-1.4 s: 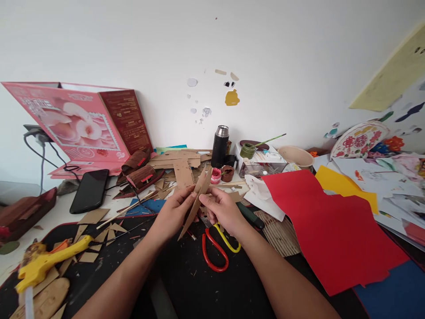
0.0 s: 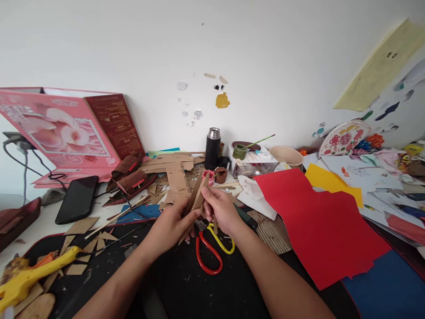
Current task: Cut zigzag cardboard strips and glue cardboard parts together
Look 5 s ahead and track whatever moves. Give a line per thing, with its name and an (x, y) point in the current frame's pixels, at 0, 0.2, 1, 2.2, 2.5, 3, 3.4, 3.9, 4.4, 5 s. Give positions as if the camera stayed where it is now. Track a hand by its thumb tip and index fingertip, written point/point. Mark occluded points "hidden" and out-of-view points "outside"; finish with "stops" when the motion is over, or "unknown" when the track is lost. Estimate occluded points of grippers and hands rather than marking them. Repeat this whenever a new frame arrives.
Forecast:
cardboard piece with zigzag pointed ends: (194, 206) (194, 200) (193, 207) (194, 203) (193, 201) (202, 206) (191, 216) (184, 214) (182, 215) (182, 217)
left hand: (202, 209)/(198, 213) (201, 209)/(199, 208) (201, 206)/(201, 209) (198, 206)/(192, 207) (197, 202)/(193, 204) (190, 195)/(190, 189) (194, 203)/(193, 189) (189, 195)/(188, 192) stops
right hand: (201, 187)/(204, 202) (197, 190)/(201, 201) (199, 189)/(202, 202) (194, 193)/(191, 196) (194, 193)/(191, 197) (195, 192)/(196, 203) (193, 199)/(197, 211) (186, 206)/(188, 210) (184, 209)/(186, 211) (184, 209)/(184, 210)

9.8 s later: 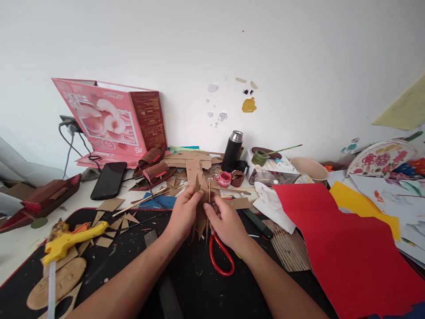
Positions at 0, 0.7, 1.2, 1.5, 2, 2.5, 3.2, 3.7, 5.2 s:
cardboard piece with zigzag pointed ends: (201, 212) (201, 211) (201, 213) (201, 214) (208, 201) (208, 203) (217, 195) (224, 193) (198, 212)
left hand: (207, 190)/(206, 196) (207, 190)/(208, 192) (208, 190)/(208, 190) (210, 193)/(208, 190) (208, 187)/(208, 184) (211, 188)/(212, 193) (216, 207)/(216, 193) (217, 207)/(214, 197) (208, 193)/(206, 189)
right hand: (204, 204)/(208, 211) (204, 205)/(208, 211) (204, 204)/(206, 210) (204, 203)/(207, 211) (211, 193)/(213, 204) (213, 194)/(211, 201) (219, 188)/(220, 198) (232, 180)/(234, 195) (199, 207)/(205, 216)

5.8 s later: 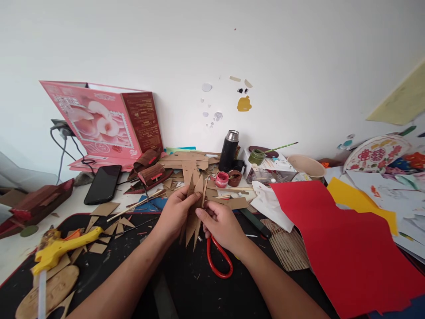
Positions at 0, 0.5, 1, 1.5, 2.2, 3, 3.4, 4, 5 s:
cardboard piece with zigzag pointed ends: (193, 213) (192, 216) (195, 213) (194, 215) (194, 216) (195, 215) (195, 214) (194, 214) (195, 222)
right hand: (194, 209)/(199, 218) (194, 211)/(199, 219) (196, 208)/(200, 217) (195, 208)/(200, 218) (195, 212)/(204, 221) (197, 210)/(205, 219) (197, 209)/(205, 219) (196, 206)/(203, 217) (209, 193)/(210, 201)

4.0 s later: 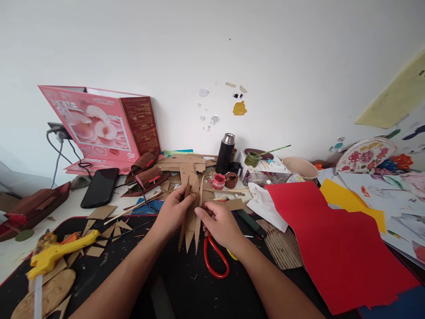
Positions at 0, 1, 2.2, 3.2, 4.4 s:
cardboard piece with zigzag pointed ends: (191, 216) (192, 224) (190, 227) (184, 241) (192, 227)
left hand: (200, 194)/(199, 191) (204, 196)/(197, 203) (201, 200)/(197, 207) (211, 210)/(201, 216) (205, 200)/(197, 205)
right hand: (193, 208)/(200, 218) (206, 195)/(207, 203) (203, 199)/(207, 204) (215, 188)/(212, 199) (204, 196)/(206, 204)

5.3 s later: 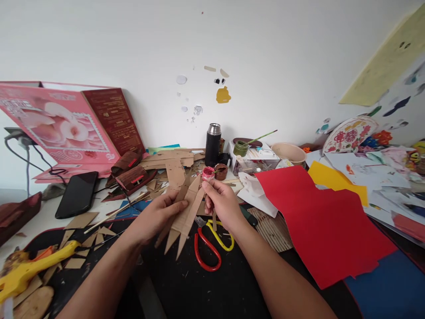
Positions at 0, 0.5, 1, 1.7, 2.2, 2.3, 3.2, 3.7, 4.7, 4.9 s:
cardboard piece with zigzag pointed ends: (184, 213) (183, 204) (176, 207) (180, 218) (186, 206) (186, 198) (164, 184) (166, 186) (171, 188) (172, 190)
small narrow cardboard strip: (214, 220) (215, 220) (215, 220) (216, 221) (216, 218) (216, 215) (198, 209) (198, 210) hidden hidden
left hand: (195, 203)/(194, 202) (190, 193)/(189, 196) (184, 197)/(183, 198) (189, 207)/(182, 213) (177, 194)/(177, 201) (163, 178)/(171, 190) (169, 185)/(167, 181) (165, 188)/(165, 183) (173, 190)/(170, 184) (173, 190)/(172, 188)
right hand: (201, 180)/(204, 192) (192, 189)/(199, 200) (206, 178)/(204, 193) (201, 182)/(203, 192) (210, 175)/(214, 188) (216, 171)/(219, 185) (196, 186)/(197, 198) (192, 189)/(193, 201) (197, 185)/(195, 197) (196, 187)/(193, 198)

